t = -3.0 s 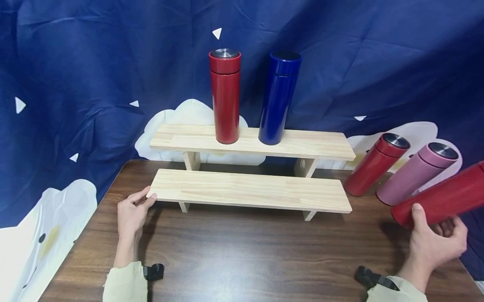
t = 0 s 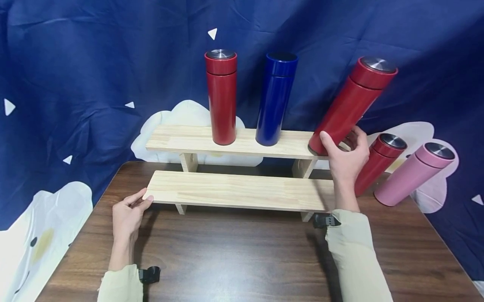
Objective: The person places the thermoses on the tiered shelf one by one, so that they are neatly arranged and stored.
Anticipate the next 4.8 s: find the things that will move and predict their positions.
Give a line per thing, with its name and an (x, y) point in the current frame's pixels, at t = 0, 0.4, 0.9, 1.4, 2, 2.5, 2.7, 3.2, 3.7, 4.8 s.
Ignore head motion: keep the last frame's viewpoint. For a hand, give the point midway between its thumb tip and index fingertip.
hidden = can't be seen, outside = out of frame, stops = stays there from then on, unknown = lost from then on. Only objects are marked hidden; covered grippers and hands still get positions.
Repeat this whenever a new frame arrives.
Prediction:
red thermos: (351, 106) (338, 103) (328, 100) stops
right hand: (341, 128) (332, 123) (323, 120) (321, 119) (322, 120) (331, 128) (339, 133) (360, 147) (377, 162) (370, 177)

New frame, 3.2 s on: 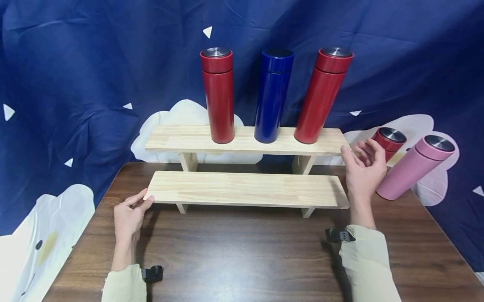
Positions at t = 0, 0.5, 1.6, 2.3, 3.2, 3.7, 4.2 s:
red thermos: (385, 147) (385, 147) (385, 147) (374, 158) (381, 153) (391, 153) (397, 154)
right hand: (359, 143) (377, 157) (370, 172) (367, 172) (371, 171) (373, 173) (375, 173)

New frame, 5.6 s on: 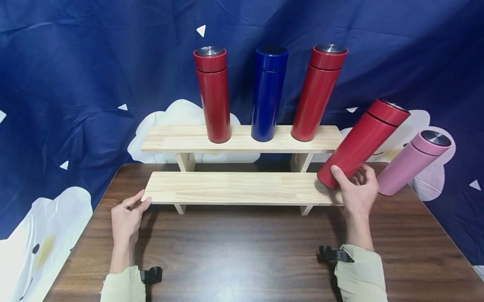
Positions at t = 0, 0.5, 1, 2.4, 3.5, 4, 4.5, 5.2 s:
red thermos: (361, 145) (349, 141) (332, 139) (285, 143) (254, 148) (245, 149) stops
right hand: (348, 164) (337, 160) (323, 159) (283, 162) (257, 164) (248, 165) stops

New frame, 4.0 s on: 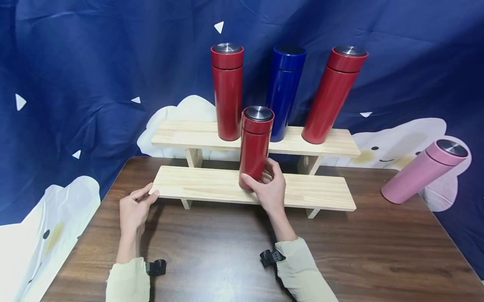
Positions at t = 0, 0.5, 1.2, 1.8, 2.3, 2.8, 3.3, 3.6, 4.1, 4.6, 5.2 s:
right hand: (258, 165) (257, 165) (258, 166) (262, 167) (283, 164) (309, 163) (326, 166) (345, 169) (373, 175) (400, 182) (416, 187)

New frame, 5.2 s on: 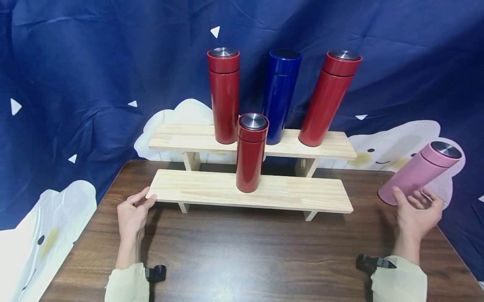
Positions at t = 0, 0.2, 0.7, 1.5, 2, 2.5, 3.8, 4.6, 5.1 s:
pink thermos: (419, 172) (419, 172) (419, 172) (419, 172) (418, 171) (416, 172) (420, 168) (413, 162) (403, 159)
right hand: (412, 188) (413, 189) (412, 191) (408, 190) (407, 187) (404, 186) (405, 183) (397, 179) (387, 177)

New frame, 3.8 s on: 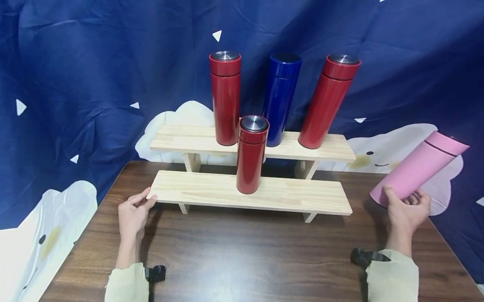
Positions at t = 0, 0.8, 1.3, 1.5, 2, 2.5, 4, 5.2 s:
pink thermos: (417, 170) (411, 164) (401, 161) (396, 160) (381, 157) (366, 155) (304, 157) (296, 157)
right hand: (403, 186) (395, 181) (386, 179) (381, 179) (367, 175) (353, 174) (302, 176) (297, 175)

